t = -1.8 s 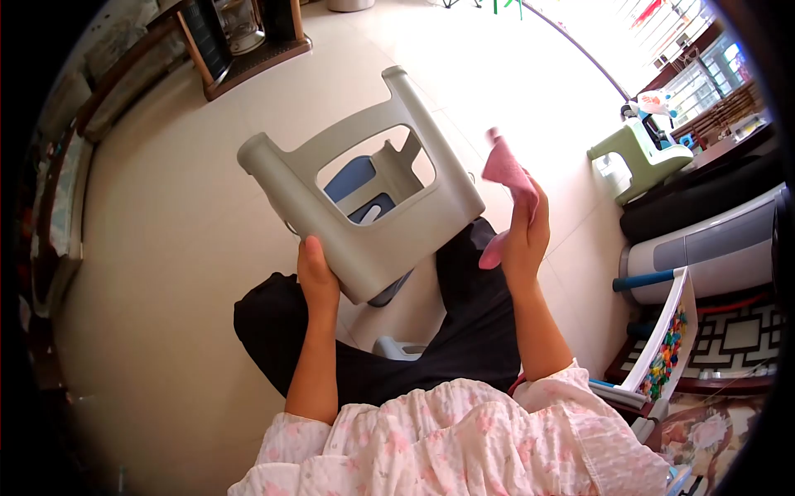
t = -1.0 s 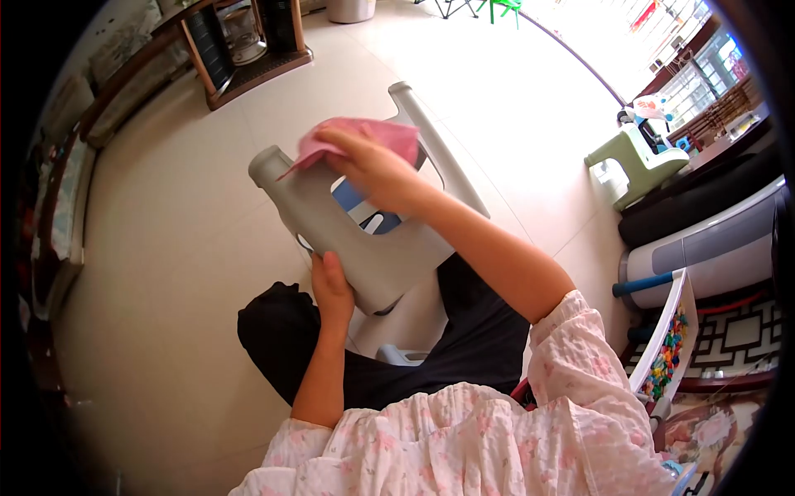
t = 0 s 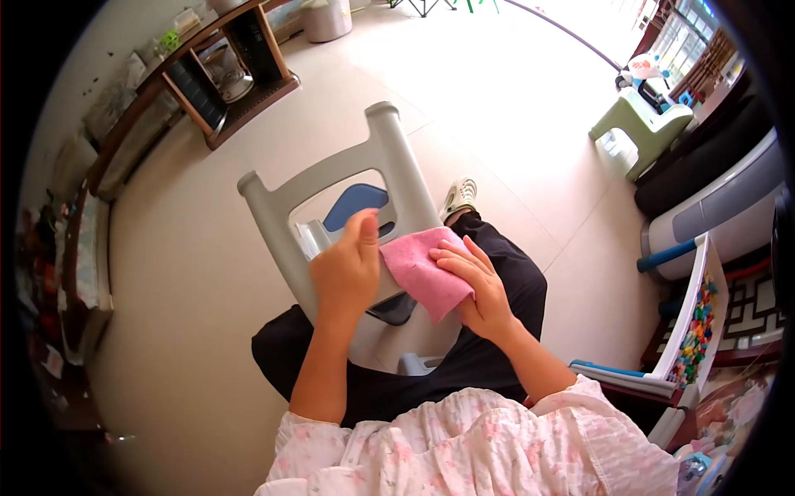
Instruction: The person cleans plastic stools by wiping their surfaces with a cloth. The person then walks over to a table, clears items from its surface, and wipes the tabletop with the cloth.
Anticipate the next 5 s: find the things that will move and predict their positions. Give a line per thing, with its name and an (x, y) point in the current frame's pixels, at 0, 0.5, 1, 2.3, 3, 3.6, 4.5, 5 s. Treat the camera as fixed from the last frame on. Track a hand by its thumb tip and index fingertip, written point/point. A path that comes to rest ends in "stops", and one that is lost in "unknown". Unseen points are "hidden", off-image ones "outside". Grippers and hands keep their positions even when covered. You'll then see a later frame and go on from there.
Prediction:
gray plastic stool: (350, 229) (357, 231) (362, 228) (359, 215) (348, 230) (357, 216) (359, 222) (346, 220)
pink cloth: (429, 269) (371, 145) (433, 312) (377, 289) (334, 120) (276, 325) (469, 268) (405, 216)
left hand: (371, 215)/(373, 221) (364, 245)/(354, 268) (350, 256)/(340, 276) (316, 274)/(350, 265) (314, 271)/(351, 257) (325, 272)/(348, 260) (305, 269)/(331, 259) (294, 266)/(315, 247)
right hand: (450, 283)/(438, 254) (387, 153)/(366, 129) (470, 313)/(452, 297) (401, 306)/(384, 277) (348, 122)/(340, 112) (270, 299)/(268, 299) (477, 268)/(464, 248) (416, 244)/(408, 215)

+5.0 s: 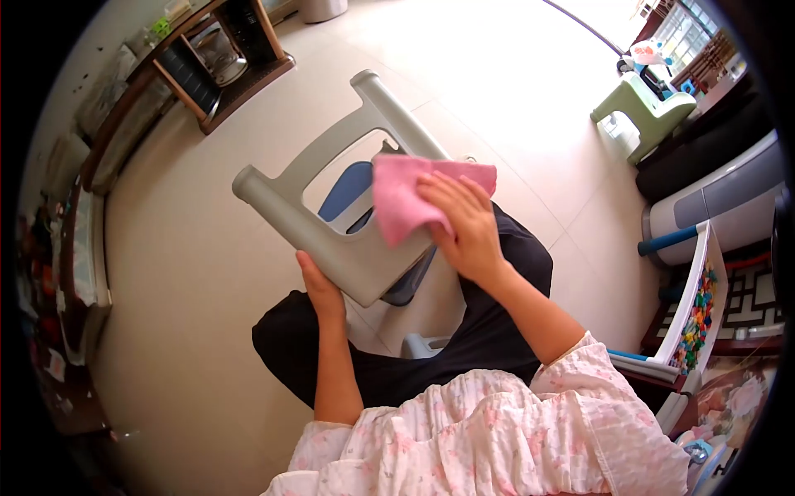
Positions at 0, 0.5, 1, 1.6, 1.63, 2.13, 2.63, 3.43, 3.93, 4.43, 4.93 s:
gray plastic stool: (352, 198) (376, 188) (388, 194) (380, 188) (377, 188) (382, 200) (376, 190) (373, 194) (368, 206) stops
pink cloth: (416, 193) (417, 234) (436, 130) (479, 262) (496, 257) (374, 127) (402, 244) (381, 284) (492, 170) (296, 202) (431, 110)
left hand: (296, 249)/(317, 228) (286, 216)/(272, 201) (372, 187)/(377, 197) (366, 190)/(349, 219) (361, 188)/(344, 217) (344, 216)/(357, 231) (341, 241)/(349, 246) (308, 263)/(332, 248) (315, 256)/(346, 253) (314, 254)/(335, 246) (311, 255)/(334, 247)
right hand: (427, 222)/(419, 192) (433, 263)/(429, 228) (440, 148)/(434, 127) (501, 269)/(483, 263) (517, 260)/(497, 252) (379, 169)/(385, 149) (408, 290)/(403, 253) (393, 326)/(401, 305) (493, 163)/(489, 149) (322, 230)/(301, 200) (458, 99)/(453, 90)

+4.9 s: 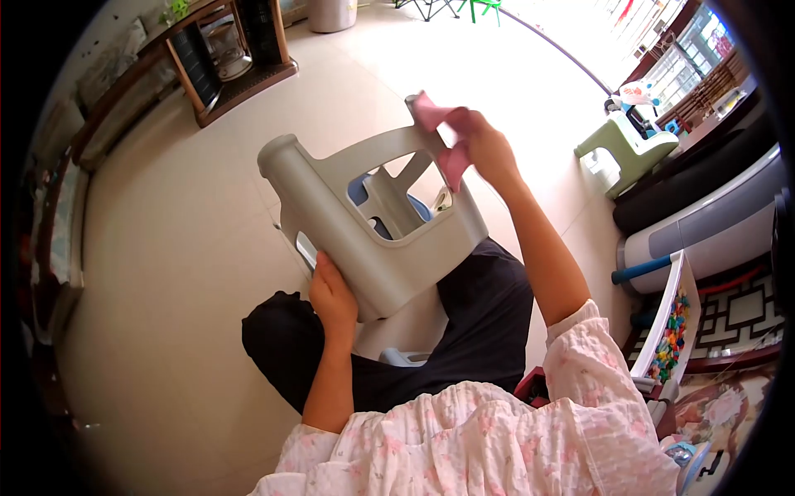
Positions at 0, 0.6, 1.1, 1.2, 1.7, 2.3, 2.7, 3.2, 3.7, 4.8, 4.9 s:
gray plastic stool: (373, 213) (372, 210) (362, 209) (354, 203) (375, 204) (377, 203) (375, 208) (402, 196) (380, 202) (360, 200) (361, 201)
pink cloth: (443, 130) (461, 246) (487, 241) (463, 227) (397, 129) (413, 214) (404, 174) (478, 269) (440, 227) (373, 267) (365, 276)
left hand: (320, 252)/(339, 248) (309, 254)/(335, 251) (362, 223)/(353, 225) (380, 224)/(371, 237) (381, 230)/(364, 252) (379, 239)/(359, 258) (382, 243)/(364, 258) (424, 227)/(407, 236) (333, 245)/(339, 278) (338, 280)/(343, 270) (330, 289)/(337, 273)
right hand: (471, 123)/(465, 114) (486, 258)/(475, 235) (500, 243)/(491, 227) (464, 260)/(460, 236) (408, 143)/(394, 127) (441, 225)/(427, 213) (425, 201)/(412, 183) (499, 275)/(484, 263) (453, 252)/(460, 233) (393, 304)/(382, 281) (390, 311)/(371, 282)

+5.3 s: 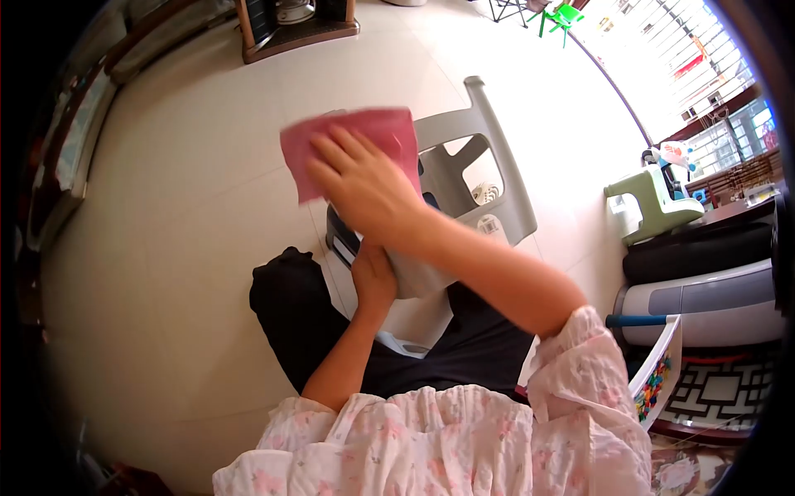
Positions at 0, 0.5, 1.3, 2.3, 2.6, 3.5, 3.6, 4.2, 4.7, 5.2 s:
gray plastic stool: (429, 192) (423, 187) (419, 199) (422, 200) (417, 201) (417, 202) (416, 199) (463, 199) (441, 183) (441, 197)
pink cloth: (348, 151) (401, 280) (465, 124) (470, 106) (504, 214) (439, 99) (408, 126) (535, 191) (486, 176) (486, 177)
left hand: (378, 235)/(383, 225) (370, 235)/(391, 235) (378, 238)/(393, 236) (369, 236)/(385, 234) (360, 238)/(379, 241) (362, 236)/(382, 233) (360, 236)/(380, 233) (358, 234)/(335, 221) (503, 211)/(469, 154) (457, 232)/(440, 235)
right hand: (338, 191)/(320, 161) (440, 258)/(411, 232) (467, 148)/(449, 110) (492, 110)/(473, 86) (539, 235)/(511, 204) (467, 123)/(449, 94) (432, 148)/(404, 115) (542, 231)/(547, 192) (496, 200)/(494, 163) (494, 172)/(484, 160)

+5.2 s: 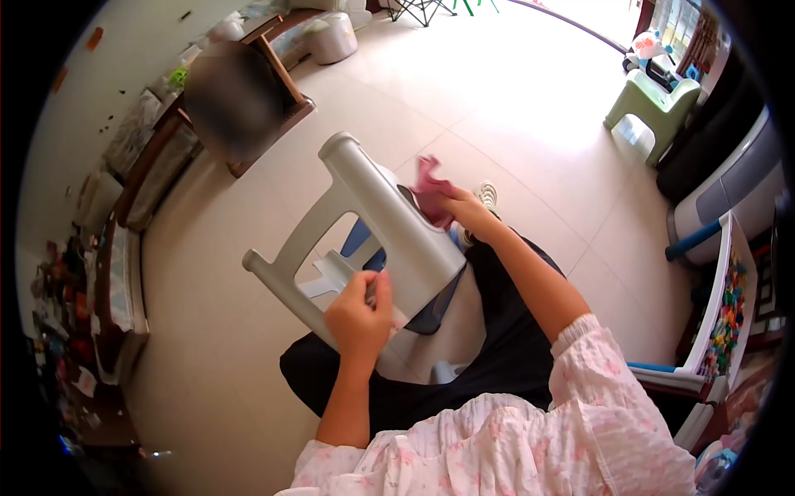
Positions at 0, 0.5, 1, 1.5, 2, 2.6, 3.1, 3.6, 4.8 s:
gray plastic stool: (358, 248) (339, 268) (322, 264) (353, 232) (366, 238) (359, 237) (370, 252) (373, 230) (369, 243)
pink cloth: (432, 195) (309, 192) (482, 278) (345, 284) (415, 225) (448, 218) (367, 172) (392, 302) (365, 212)
left hand: (382, 271)/(376, 277) (329, 305)/(336, 316) (277, 301)/(296, 313) (290, 287)/(306, 267) (281, 275)/(301, 251) (282, 285)/(298, 262) (293, 287)/(308, 263) (295, 283)/(311, 260) (288, 276)/(306, 252)
right hand: (435, 187)/(425, 180) (340, 215)/(323, 194) (482, 271)/(467, 244) (354, 331)/(312, 311) (395, 276)/(370, 230) (431, 255)/(409, 210) (361, 218)/(321, 180) (391, 344)/(349, 321) (372, 263)/(324, 227)

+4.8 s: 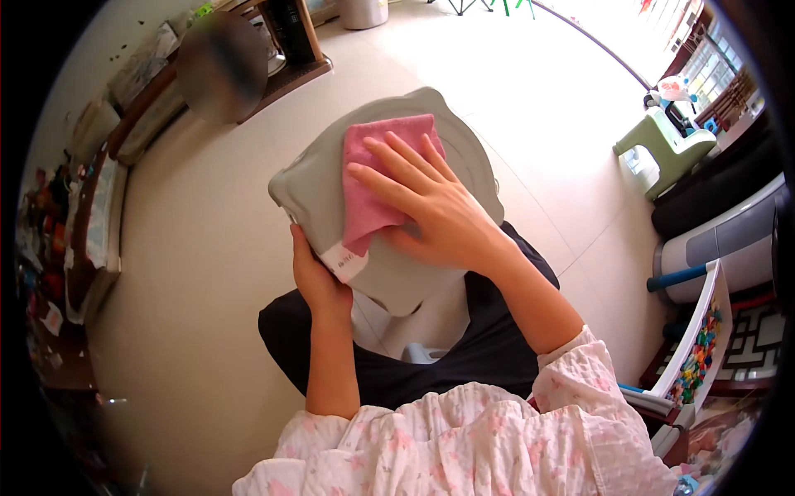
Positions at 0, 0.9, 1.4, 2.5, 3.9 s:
gray plastic stool: (385, 205) (376, 191) (375, 191) (369, 195) (365, 181)
pink cloth: (385, 174) (381, 175) (381, 175) (315, 181) (318, 175)
left hand: (293, 224)/(315, 202) (280, 215)/(303, 198) (281, 213)/(304, 197) (290, 219)/(304, 203) (283, 205)/(302, 189)
right hand: (397, 222)/(360, 171) (486, 423)/(456, 411) (472, 427)/(441, 414) (320, 214)/(278, 175) (310, 204)/(269, 163)

